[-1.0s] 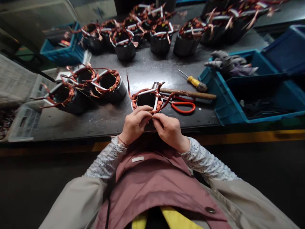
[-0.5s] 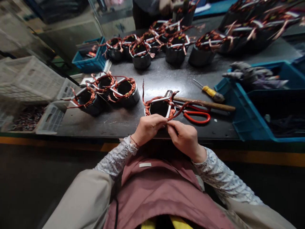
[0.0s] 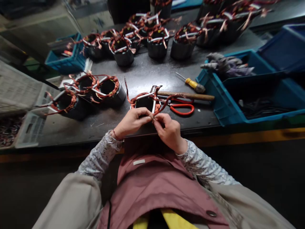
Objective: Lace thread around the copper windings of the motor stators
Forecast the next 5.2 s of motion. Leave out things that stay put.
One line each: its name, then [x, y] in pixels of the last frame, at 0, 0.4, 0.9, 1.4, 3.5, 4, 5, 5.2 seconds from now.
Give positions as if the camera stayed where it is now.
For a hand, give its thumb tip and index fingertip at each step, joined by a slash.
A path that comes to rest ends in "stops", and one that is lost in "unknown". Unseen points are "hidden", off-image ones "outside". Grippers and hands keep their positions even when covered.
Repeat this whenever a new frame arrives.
motor stator with copper windings: [145, 105] [146, 106] [145, 105] [145, 106] [153, 113] [154, 113] [151, 111] [151, 110]
thin tan lacing thread: [153, 118] [154, 119] [155, 120] [160, 129] [185, 160] [164, 145] [162, 138] [164, 135]
left hand: [151, 118]/[152, 121] [153, 119]/[152, 122] [153, 119]/[153, 121] [154, 122]/[159, 124] [157, 125]/[158, 118] [164, 145]/[164, 144] [152, 125]/[155, 116] [152, 125]/[155, 116]
right hand: [155, 119]/[153, 120] [155, 122]/[154, 125] [156, 122]/[155, 125] [160, 129]/[161, 132] [229, 156]/[215, 145] [168, 154]/[166, 155] [165, 132]/[161, 137] [165, 132]/[161, 136]

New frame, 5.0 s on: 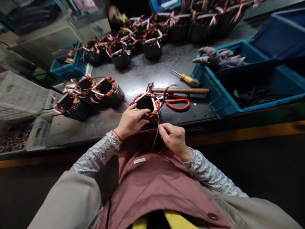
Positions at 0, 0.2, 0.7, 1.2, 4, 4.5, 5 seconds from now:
thin tan lacing thread: [157, 132] [158, 128] [161, 132] [159, 121] hidden hidden [171, 147]
left hand: [148, 121]/[150, 112] [148, 120]/[150, 111] [149, 111]/[154, 111] [142, 98]/[146, 104] [155, 112]/[153, 110] [158, 110]/[157, 111] [150, 116]/[152, 103]
right hand: [159, 126]/[157, 131] [159, 125]/[157, 130] [156, 116]/[158, 126] [171, 125]/[167, 133] unknown

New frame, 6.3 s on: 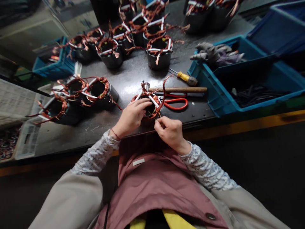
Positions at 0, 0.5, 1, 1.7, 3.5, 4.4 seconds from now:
motor stator with copper windings: [147, 108] [148, 109] [146, 114] [146, 114] [150, 109] [154, 110]
thin tan lacing thread: [159, 117] [157, 124] [166, 132] [162, 141] [183, 141] [166, 147]
left hand: [144, 110]/[153, 105] [147, 106]/[146, 110] [160, 118]/[157, 122] [156, 148]/[160, 153] [154, 123]/[154, 117] [161, 133]/[165, 133]
right hand: [158, 121]/[157, 128] [157, 128]/[156, 135] [181, 156]/[175, 136] [172, 152]/[172, 149] [212, 138]/[209, 123] [174, 152]/[168, 150]

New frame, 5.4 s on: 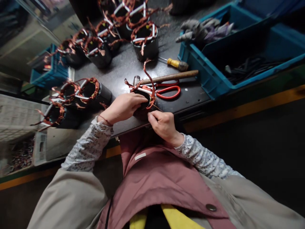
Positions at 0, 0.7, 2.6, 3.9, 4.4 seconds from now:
thin tan lacing thread: [156, 109] [157, 131] [172, 131] [155, 121] [151, 112]
left hand: [141, 105]/[149, 104] [151, 111]/[151, 115] [144, 115]/[144, 111] [138, 102]/[148, 98] [142, 105]/[149, 105]
right hand: [149, 113]/[150, 123] [157, 158]/[154, 164] [193, 128]/[192, 111] [159, 123]/[161, 130] [150, 113]/[151, 120]

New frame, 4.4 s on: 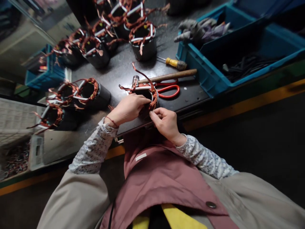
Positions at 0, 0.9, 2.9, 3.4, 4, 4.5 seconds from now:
motor stator with copper windings: [144, 100] [142, 99] [149, 99] [151, 98] [152, 100] [151, 101]
thin tan lacing thread: [152, 111] [160, 116] [186, 134] [164, 120] [162, 110] [159, 112]
left hand: [143, 105]/[150, 105] [156, 117]/[159, 122] [148, 112]/[149, 110] [148, 113]/[148, 109] [146, 105]/[157, 101] [151, 96]/[150, 101]
right hand: [151, 113]/[153, 119] [160, 131]/[155, 132] [218, 128]/[225, 104] [169, 125]/[172, 131] [160, 113]/[162, 119] [163, 119]/[160, 117]

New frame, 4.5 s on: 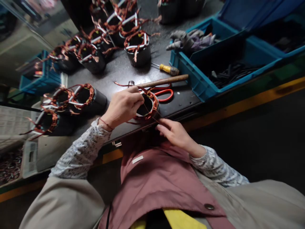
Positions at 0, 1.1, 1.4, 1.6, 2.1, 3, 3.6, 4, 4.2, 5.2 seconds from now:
motor stator with copper windings: [145, 106] [145, 106] [145, 106] [142, 107] [143, 109] [140, 106] [141, 106] [141, 107] [142, 105] [143, 113]
thin tan lacing thread: [152, 117] [155, 119] [159, 126] [154, 131] [152, 146] [146, 129] [146, 129] hidden hidden [157, 130]
left hand: [144, 102]/[143, 106] [158, 128]/[162, 131] [154, 128]/[153, 120] [150, 121]/[146, 110] [152, 123]/[153, 110] [113, 113]/[119, 112] [121, 114]/[132, 116] [129, 120]/[131, 125] [127, 109]/[128, 115] [144, 123]/[148, 124]
right hand: [156, 123]/[154, 121] [156, 113]/[162, 123] [163, 130]/[166, 136] [183, 153]/[182, 160] [172, 158]/[175, 169] [151, 122]/[143, 118] [147, 122]/[143, 119] [148, 120]/[144, 119] [146, 120]/[142, 118] [156, 139]/[164, 144]

